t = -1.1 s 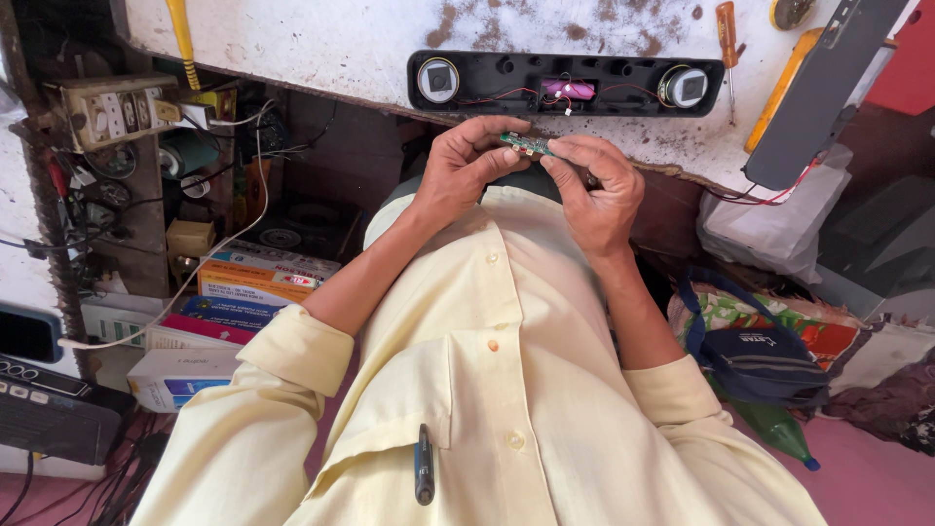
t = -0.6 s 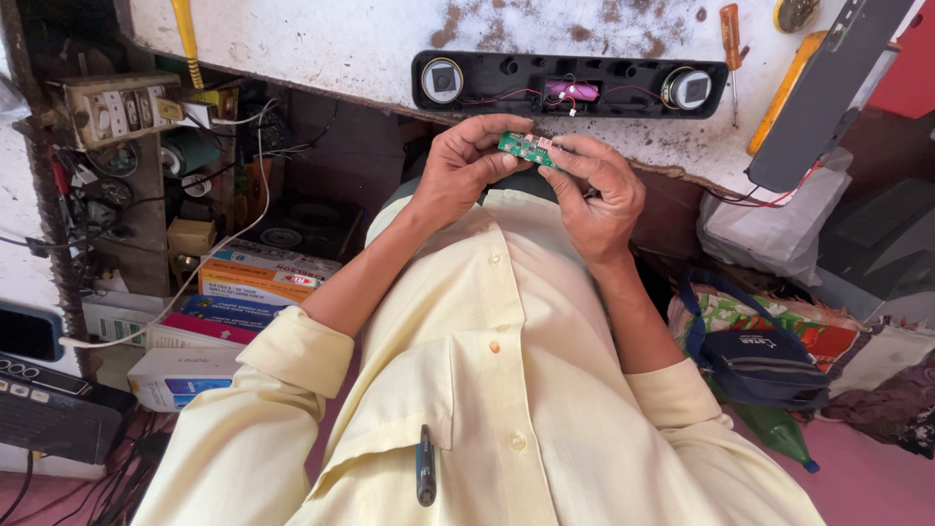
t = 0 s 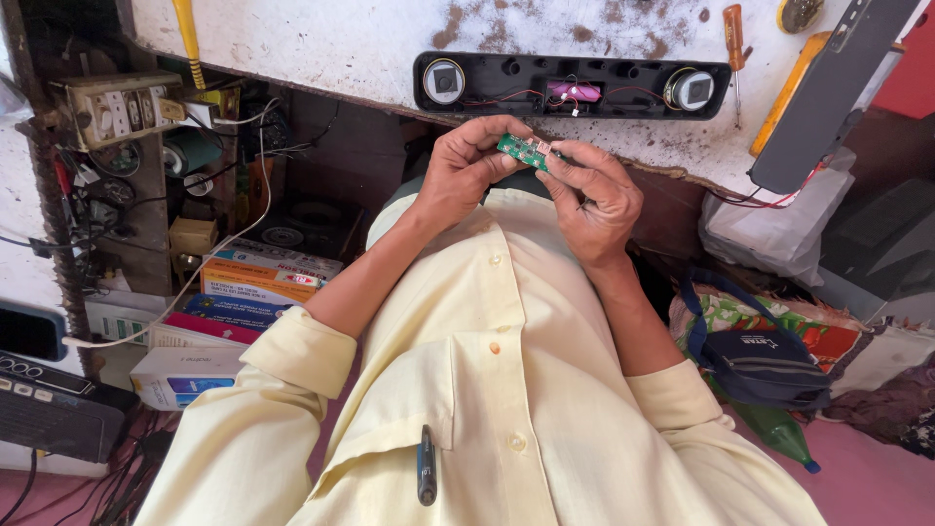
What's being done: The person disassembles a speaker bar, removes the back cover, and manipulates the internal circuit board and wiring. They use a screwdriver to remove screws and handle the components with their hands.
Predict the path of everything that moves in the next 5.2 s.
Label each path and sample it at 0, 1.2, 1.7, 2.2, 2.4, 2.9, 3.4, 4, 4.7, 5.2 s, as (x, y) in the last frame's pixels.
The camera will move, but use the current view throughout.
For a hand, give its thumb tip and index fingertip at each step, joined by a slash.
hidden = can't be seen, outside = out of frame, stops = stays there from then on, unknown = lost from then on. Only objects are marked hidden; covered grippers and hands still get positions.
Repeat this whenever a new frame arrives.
left hand: (513, 161)/(521, 130) (515, 154)/(522, 137) (513, 148)/(526, 120) (514, 157)/(523, 132) (513, 158)/(524, 132) (515, 161)/(525, 136) (513, 161)/(526, 132) (511, 138)/(516, 145) stops
right hand: (538, 173)/(550, 157) (544, 168)/(550, 157) (558, 155)/(553, 149) (558, 156)/(552, 149) (557, 158)/(550, 150) (557, 157)/(551, 149) (557, 159)/(550, 150) (550, 159)/(550, 148) (557, 154)/(551, 146) (544, 159)/(549, 146)

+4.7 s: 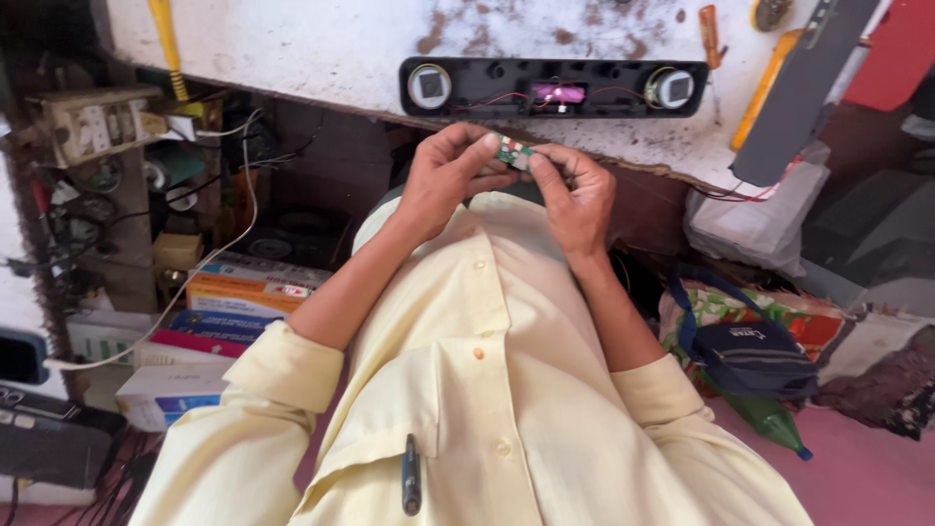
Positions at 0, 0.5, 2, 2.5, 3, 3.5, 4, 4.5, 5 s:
small green circuit board: (513, 152) (502, 148) (493, 155) (492, 153) (492, 150) (493, 150) (496, 149) (492, 153) (502, 154)
left hand: (490, 139)/(499, 146) (488, 143)/(494, 140) (467, 154)/(478, 134) (466, 151)/(479, 133) (463, 148)/(480, 131) (465, 150)/(481, 131) (467, 148)/(484, 130) (483, 152)/(484, 135) (494, 151)/(496, 135)
right hand: (536, 158)/(529, 150) (523, 163)/(527, 149) (549, 112)/(554, 99) (534, 133)/(532, 131) (518, 150)/(514, 142) (519, 149)/(517, 141) (522, 149)/(521, 141) (523, 151)/(522, 144) (527, 120)/(535, 94)

